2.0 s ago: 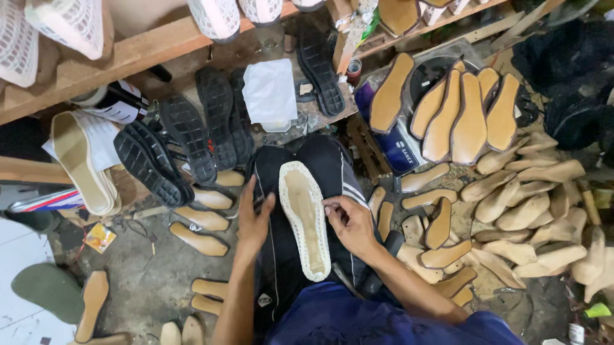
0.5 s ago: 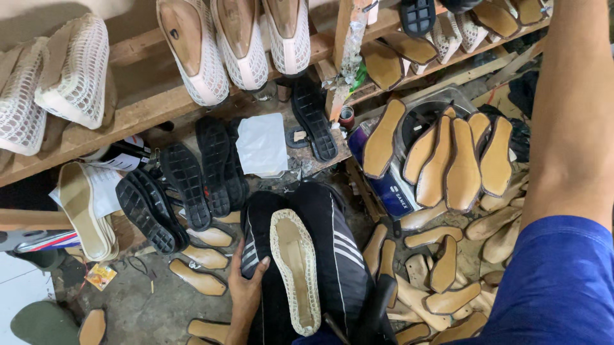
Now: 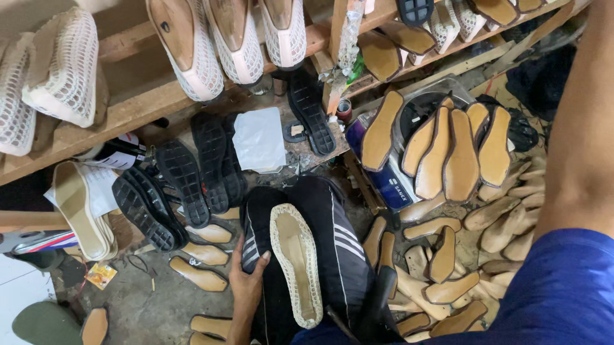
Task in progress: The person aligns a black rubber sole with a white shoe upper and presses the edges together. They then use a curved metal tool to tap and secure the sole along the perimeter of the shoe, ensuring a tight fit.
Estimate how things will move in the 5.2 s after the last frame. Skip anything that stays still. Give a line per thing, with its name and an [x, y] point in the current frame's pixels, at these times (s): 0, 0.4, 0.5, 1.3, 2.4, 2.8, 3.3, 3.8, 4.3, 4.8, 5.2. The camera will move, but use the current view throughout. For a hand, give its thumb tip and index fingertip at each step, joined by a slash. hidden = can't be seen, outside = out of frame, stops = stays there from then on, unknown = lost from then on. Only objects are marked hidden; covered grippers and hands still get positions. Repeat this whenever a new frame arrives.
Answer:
white woven shoe upper on a last: [296, 264] [302, 250] stops
black rubber sole: [436, 56] [465, 125] [474, 148] [255, 197] [275, 212] [293, 219] [300, 239] [324, 229] [268, 254] [266, 259] [269, 232]
black rubber sole: [311, 113] [311, 113] [311, 113] [311, 113] [311, 113] [311, 113] [311, 113] [311, 113] [318, 91] [352, 137] [355, 182]
left hand: [265, 255]/[242, 236] [301, 233]/[288, 207] [361, 261]/[338, 215] [228, 210]/[272, 184] [236, 207]/[259, 185] [253, 209]/[281, 203] [299, 246]/[299, 227] [324, 261]/[321, 237] [263, 271]/[266, 239] [268, 279]/[277, 256] [299, 257]/[279, 222]

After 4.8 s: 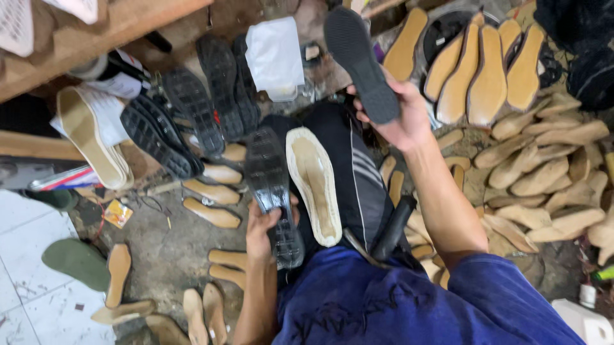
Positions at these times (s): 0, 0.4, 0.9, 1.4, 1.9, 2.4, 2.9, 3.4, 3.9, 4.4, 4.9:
black rubber sole: [273, 195] [278, 167] [268, 180] [256, 207] [311, 151] [325, 151] [328, 145] [328, 147] [327, 152] [332, 150] [314, 152]
black rubber sole: [362, 65] [364, 113] [354, 76] [321, 21] [318, 32] [318, 32] [318, 32] [318, 32] [318, 32] [318, 32] hidden
stack of black rubber soles: [226, 86] [226, 86] [226, 86] [226, 86] [226, 86] [226, 86] [226, 86] [211, 79] [216, 84] [191, 114] [248, 177]
left hand: [276, 212]/[284, 192] [307, 188]/[286, 155] [294, 190]/[274, 163] [259, 208]/[256, 186] [300, 163]/[304, 145] [205, 112]/[190, 97] [211, 104]/[185, 92] [231, 68]/[197, 82] [234, 67]/[219, 73] [201, 91]/[215, 87] [269, 178]/[266, 157]
right hand: [395, 81]/[366, 67] [412, 148]/[371, 131] [377, 102]/[355, 76] [321, 64]/[330, 29] [323, 170]/[322, 140] [333, 159]/[334, 135] [338, 159]/[343, 135] [337, 159]/[339, 133] [340, 159]/[340, 136] [345, 161]/[345, 136] [340, 166]/[333, 130]

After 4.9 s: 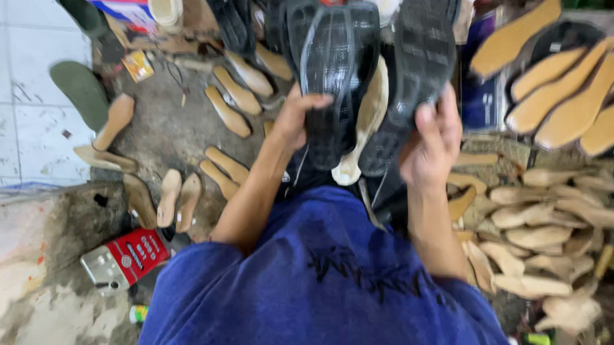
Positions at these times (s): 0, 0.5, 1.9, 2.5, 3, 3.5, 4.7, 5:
black rubber sole: [411, 81] [400, 103] [413, 92] [391, 108] stops
stack of black rubber soles: [331, 72] [318, 102] [327, 90] [344, 92] [342, 88] [345, 86] [358, 84] [400, 99]
left hand: [325, 99]/[330, 77] [306, 88]/[345, 71] [315, 77]/[341, 60] [331, 83]/[357, 62] [343, 98]/[358, 69] [334, 82]/[350, 58] [318, 98]/[370, 75] [328, 114]/[306, 85]
right hand: [422, 112]/[432, 73] [420, 107]/[430, 76] [404, 129]/[434, 91] [390, 108]/[404, 70] [446, 91]/[459, 51] [417, 124]/[445, 80] [353, 154]/[393, 105] [393, 161]/[433, 113]

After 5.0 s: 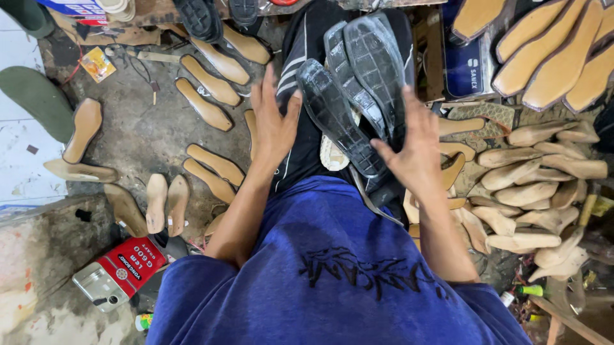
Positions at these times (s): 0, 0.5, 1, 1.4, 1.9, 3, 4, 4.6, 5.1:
white woven shoe upper on a last: [334, 151] [334, 151] [334, 151] [334, 151] [334, 151] [334, 151] [353, 104] [297, 63] [295, 51]
black rubber sole: [351, 77] [352, 69] outside outside hidden hidden hidden hidden hidden
stack of black rubber soles: [377, 72] [382, 61] outside outside outside stops
black rubber sole: [339, 115] [340, 125] [294, 123] [286, 126] [283, 124] [259, 129] [444, 82] [374, 62] [328, 86]
left hand: [304, 96]/[277, 67] [322, 112]/[306, 81] [273, 122]/[274, 107] [284, 139]/[276, 111] [283, 139]/[280, 113] [257, 136]/[257, 118] [366, 63]/[356, 28] [304, 19]/outside [319, 45]/outside
right hand: [377, 138]/[412, 83] [381, 131]/[403, 75] outside outside outside unknown

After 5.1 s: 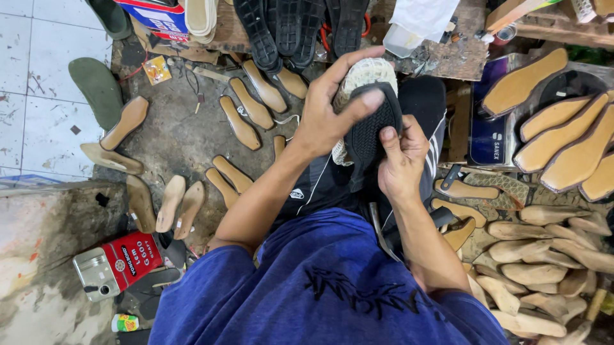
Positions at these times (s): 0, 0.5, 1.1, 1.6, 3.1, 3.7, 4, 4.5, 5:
white woven shoe upper on a last: [355, 96] [348, 100] [350, 101] [352, 89] [314, 104] [320, 90] [316, 93] [397, 89] [387, 156]
black rubber sole: [370, 129] [371, 128] [370, 128] [355, 130] [331, 91] [313, 104] [315, 102] [386, 113] [376, 193]
left hand: [373, 95]/[377, 52] [379, 96]/[378, 59] [373, 91]/[376, 64] [353, 95]/[362, 72] [308, 34]/[310, 30] [304, 73]/[298, 51] [324, 105]/[306, 70] [363, 111]/[343, 85] [357, 211]/[354, 183]
right hand: [386, 129]/[386, 124] [387, 129]/[387, 123] [384, 129]/[382, 124] [363, 130]/[363, 132] [341, 97]/[333, 104] [328, 116]/[345, 138] [331, 114]/[336, 133] [430, 153]/[440, 136] [386, 191]/[416, 163]

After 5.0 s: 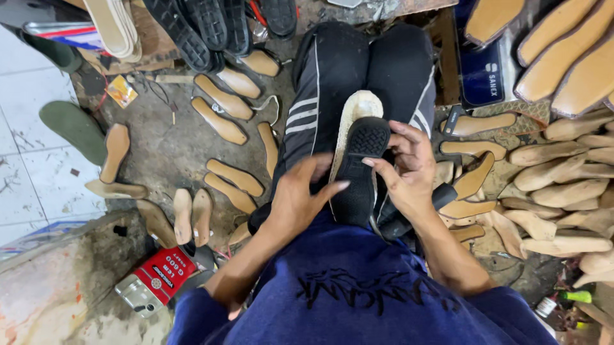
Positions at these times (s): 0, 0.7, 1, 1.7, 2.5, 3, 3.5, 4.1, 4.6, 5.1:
white woven shoe upper on a last: [349, 134] [359, 148] [359, 145] [352, 149] [365, 159] [406, 78] [393, 85] [339, 58] [341, 77] [354, 80]
black rubber sole: [359, 168] [359, 168] [359, 166] [358, 163] [367, 182] [398, 119] [386, 128] [342, 87] [339, 102] [352, 105]
left hand: [344, 191]/[333, 162] [354, 164]/[344, 138] [354, 164]/[343, 139] [364, 161]/[346, 111] [383, 183]/[382, 139] [417, 136]/[433, 82] [401, 142]/[424, 87] [327, 82]/[315, 46] [318, 104]/[303, 75] [326, 112]/[316, 82]
right hand: [369, 162]/[395, 123] [367, 170]/[386, 141] [367, 172]/[386, 142] [373, 167]/[391, 80] [373, 193]/[404, 162] [411, 114]/[445, 100] [396, 123]/[422, 113] [343, 103]/[371, 67] [336, 105]/[345, 89] [367, 108]/[375, 84]

